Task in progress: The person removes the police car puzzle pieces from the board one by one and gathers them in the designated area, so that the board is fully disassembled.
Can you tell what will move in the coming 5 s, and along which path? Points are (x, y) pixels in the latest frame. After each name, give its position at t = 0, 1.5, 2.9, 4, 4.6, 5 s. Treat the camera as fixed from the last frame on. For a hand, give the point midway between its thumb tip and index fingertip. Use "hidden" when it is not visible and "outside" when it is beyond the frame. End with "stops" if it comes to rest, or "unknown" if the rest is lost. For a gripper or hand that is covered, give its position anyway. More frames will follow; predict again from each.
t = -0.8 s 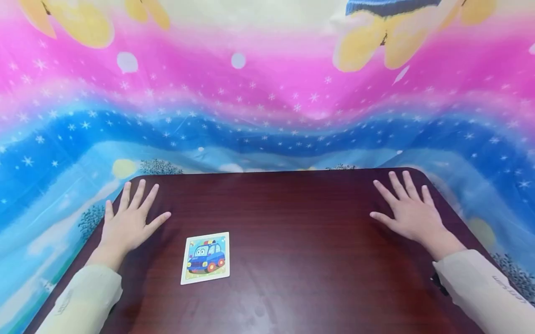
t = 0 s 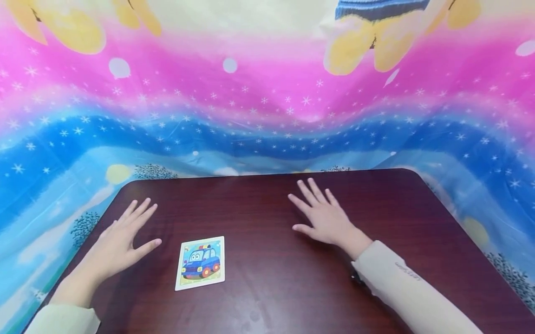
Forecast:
police car puzzle board: (201, 263) (202, 264) (230, 258) (260, 261) (274, 264) (284, 267)
left hand: (161, 222) (185, 264) (213, 260) (243, 261) (257, 264) (266, 266)
right hand: (294, 210) (227, 254) (248, 252) (278, 256) (293, 262) (303, 266)

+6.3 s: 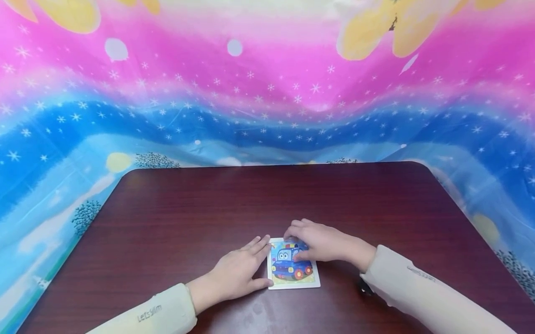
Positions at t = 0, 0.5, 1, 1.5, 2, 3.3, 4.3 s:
blue and yellow corner puzzle piece: (278, 250) (278, 250) (276, 248) (276, 246) (275, 246) (279, 244) (320, 232)
right hand: (292, 252) (283, 253) (281, 253) (283, 246) (279, 248) (282, 242) (320, 229)

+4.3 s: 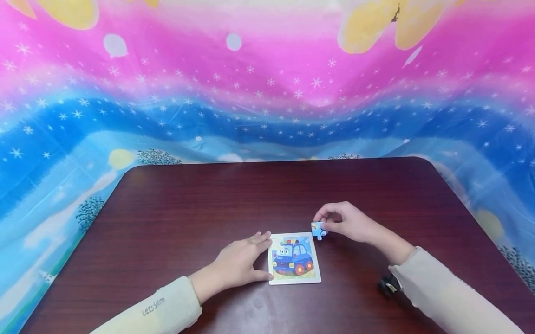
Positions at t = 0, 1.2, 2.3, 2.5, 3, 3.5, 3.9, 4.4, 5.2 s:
blue and yellow corner puzzle piece: (318, 230) (331, 234) hidden hidden hidden hidden hidden hidden hidden
siren lights puzzle piece: (291, 243) (291, 243) (291, 243) (291, 242) (290, 242) (291, 241) (291, 240) (291, 240) (304, 235)
right hand: (321, 226) (334, 227) (289, 250) (290, 250) (290, 250) (289, 246) (292, 241) (291, 241) (303, 236)

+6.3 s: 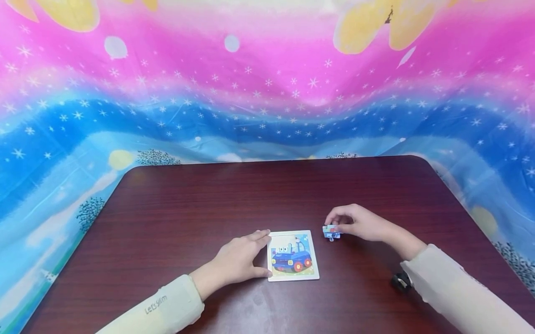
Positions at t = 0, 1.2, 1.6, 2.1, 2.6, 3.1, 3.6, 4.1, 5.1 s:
siren lights puzzle piece: (332, 229) (348, 229) (347, 232) stops
light blue corner puzzle piece: (303, 240) (303, 240) (303, 240) (303, 240) (303, 240) (303, 240) (303, 240) (303, 239) (339, 225)
right hand: (333, 228) (349, 226) (346, 226) (331, 225) (300, 240) (302, 249) (302, 248) (303, 238) (339, 222)

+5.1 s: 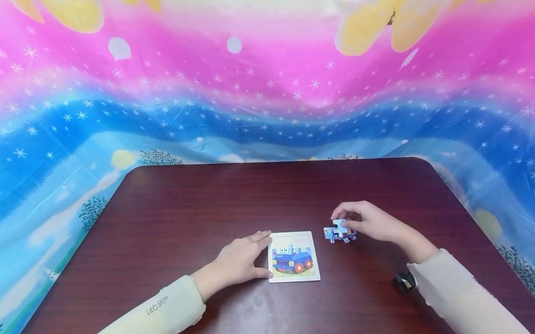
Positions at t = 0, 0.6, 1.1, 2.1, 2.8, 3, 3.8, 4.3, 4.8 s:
light blue corner puzzle piece: (340, 226) (364, 228) (370, 231) stops
right hand: (340, 224) (365, 224) (369, 226) (340, 224) (293, 241) (289, 249) (289, 256) stops

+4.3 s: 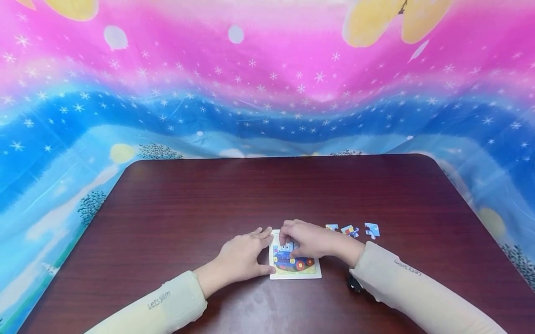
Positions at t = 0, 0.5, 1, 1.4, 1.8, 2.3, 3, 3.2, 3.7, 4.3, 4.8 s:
car eye and hood puzzle piece: (283, 250) (282, 250) (281, 250) (282, 250) (288, 249) (304, 247) (334, 246) (336, 249) (339, 251) stops
right hand: (291, 254) (289, 252) (286, 251) (288, 248) (294, 247) (310, 247) (339, 243) (343, 245) (344, 247) (340, 240) (303, 245)

